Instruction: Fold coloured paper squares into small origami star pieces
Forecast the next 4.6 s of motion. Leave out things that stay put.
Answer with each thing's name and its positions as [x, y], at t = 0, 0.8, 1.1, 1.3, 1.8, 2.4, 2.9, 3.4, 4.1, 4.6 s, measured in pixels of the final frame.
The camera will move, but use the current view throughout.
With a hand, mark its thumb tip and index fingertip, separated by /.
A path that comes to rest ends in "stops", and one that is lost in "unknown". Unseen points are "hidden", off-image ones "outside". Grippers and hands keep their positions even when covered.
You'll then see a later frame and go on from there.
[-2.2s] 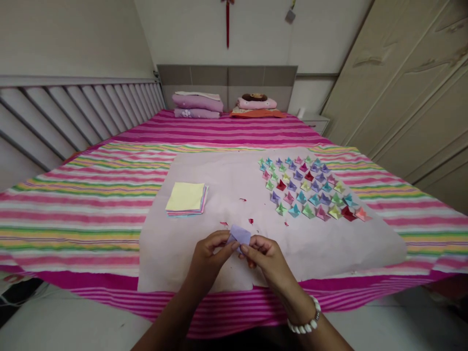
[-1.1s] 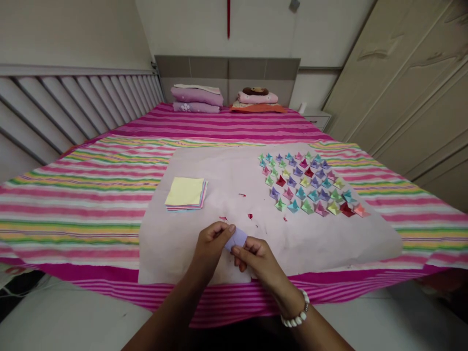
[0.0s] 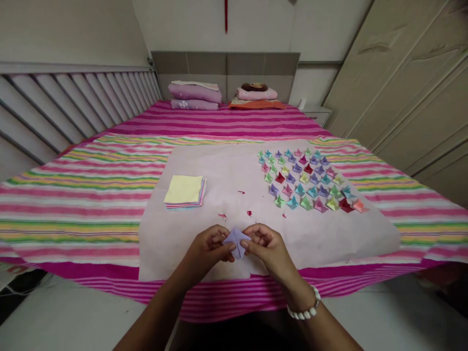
left hand: [237, 245]/[230, 242] [233, 242]/[236, 238] [232, 239]/[239, 235] [237, 242]/[243, 236] [243, 247]/[241, 237] [239, 242]/[238, 240] [235, 243]/[244, 241] [239, 247]/[240, 243] [232, 236]/[239, 227] [241, 244]/[241, 234]
right hand: [241, 242]/[245, 234] [245, 238]/[237, 232] [248, 239]/[238, 231] [245, 239]/[239, 231] [240, 237]/[240, 237] [243, 242]/[240, 237] [246, 239]/[243, 236] [239, 241]/[240, 239] [245, 234]/[248, 243] [245, 237]/[249, 242]

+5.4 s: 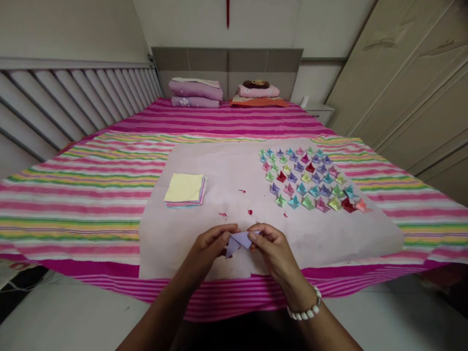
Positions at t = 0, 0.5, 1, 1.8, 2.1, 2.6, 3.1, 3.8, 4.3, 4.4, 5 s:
left hand: [231, 234]/[236, 227] [234, 239]/[233, 239] [234, 238]/[229, 221] [236, 248]/[234, 234] [238, 253]/[238, 232] [239, 244]/[239, 240] [230, 231]/[238, 239] [237, 244]/[239, 240] [238, 240]/[237, 238] [240, 242]/[239, 234] [231, 242]/[242, 239]
right hand: [248, 233]/[248, 231] [248, 231]/[247, 232] [243, 236]/[243, 232] [241, 250]/[243, 239] [241, 245]/[244, 239] [240, 241]/[244, 246] [239, 243]/[245, 248] [244, 238]/[244, 244] [238, 242]/[245, 245] [239, 241]/[245, 245] [243, 238]/[238, 234]

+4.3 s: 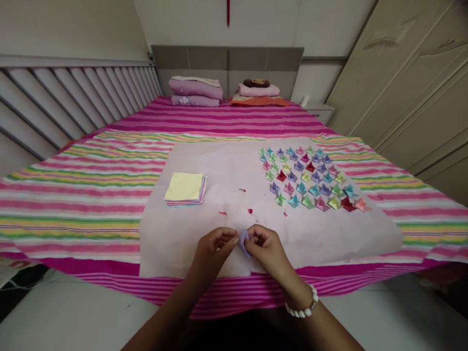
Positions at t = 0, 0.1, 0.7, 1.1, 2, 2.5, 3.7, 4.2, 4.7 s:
left hand: [238, 238]/[237, 237] [240, 241]/[239, 232] [231, 240]/[242, 238] [237, 242]/[242, 236] [237, 233]/[241, 239] [237, 229]/[236, 223] [239, 241]/[236, 238] [238, 240]/[238, 239] [238, 239]/[231, 238]
right hand: [238, 241]/[245, 243] [239, 239]/[245, 243] [243, 237]/[238, 233] [242, 231]/[238, 234] [233, 245]/[240, 253] [235, 240]/[239, 254] [241, 241]/[242, 236] [243, 241]/[243, 239] [238, 241]/[244, 239]

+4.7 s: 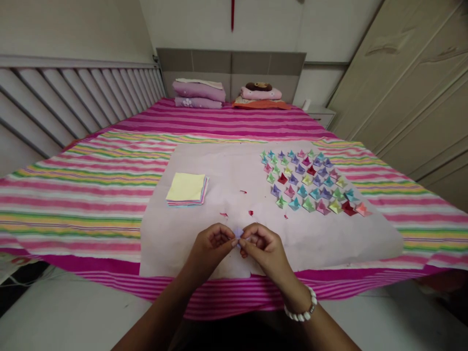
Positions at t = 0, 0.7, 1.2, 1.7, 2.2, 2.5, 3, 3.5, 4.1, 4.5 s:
lavender origami paper: [238, 237] [240, 234] [238, 236] [239, 240] [240, 238] [242, 238] [245, 242] [248, 234] [245, 214] [245, 212]
left hand: [239, 240]/[232, 239] [238, 241]/[241, 234] [237, 240]/[242, 236] [237, 240]/[239, 241] [237, 241]/[233, 246] [241, 238]/[235, 243] [241, 235]/[238, 240] [242, 234]/[247, 234] [242, 213]/[244, 214] [242, 211]/[244, 213]
right hand: [239, 242]/[245, 240] [243, 234]/[253, 224] [241, 238]/[248, 228] [241, 238]/[241, 240] [240, 240]/[241, 239] [244, 236]/[246, 243] [249, 232]/[254, 244] [250, 225]/[252, 237] [247, 214]/[245, 211] [249, 210]/[247, 211]

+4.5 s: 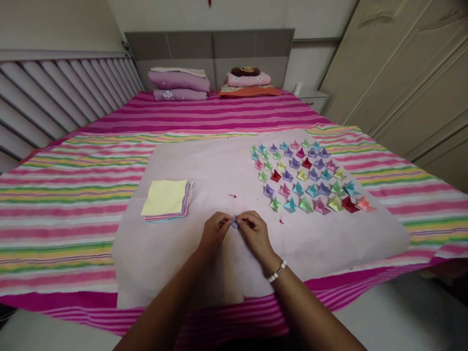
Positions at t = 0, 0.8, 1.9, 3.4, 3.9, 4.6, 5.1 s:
right hand: [239, 219]/[237, 220] [244, 223]/[241, 222] stops

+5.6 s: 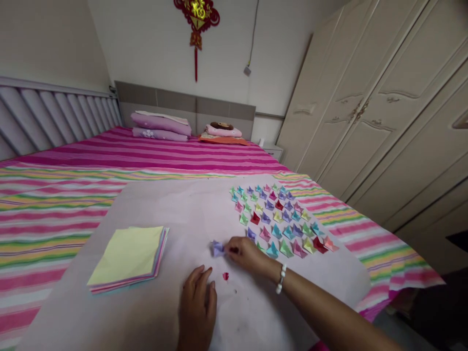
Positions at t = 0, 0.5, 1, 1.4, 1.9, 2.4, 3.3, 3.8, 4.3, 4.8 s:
lavender origami paper: [217, 249] [226, 192] stops
pale yellow paper square: [129, 253] [129, 253] [129, 253] [129, 253] [129, 253] [132, 252] [133, 253] [133, 252] [124, 250] [183, 271]
left hand: [210, 284]/[211, 269] [207, 289]/[216, 279] [207, 292]/[218, 285] [207, 292]/[219, 283] [144, 278]/[154, 266] [142, 272]/[144, 253] [142, 278]/[141, 256] [140, 274]/[140, 256] [112, 259]/[118, 262] [175, 318]/[197, 299]
right hand: [231, 252]/[224, 254] [225, 195]/[227, 192] [223, 193]/[226, 190] [215, 204]/[213, 198] [170, 257]/[162, 253] [164, 266]/[154, 253] [163, 270]/[150, 259] [162, 270]/[150, 257] [161, 267]/[154, 255] [204, 267]/[182, 273]

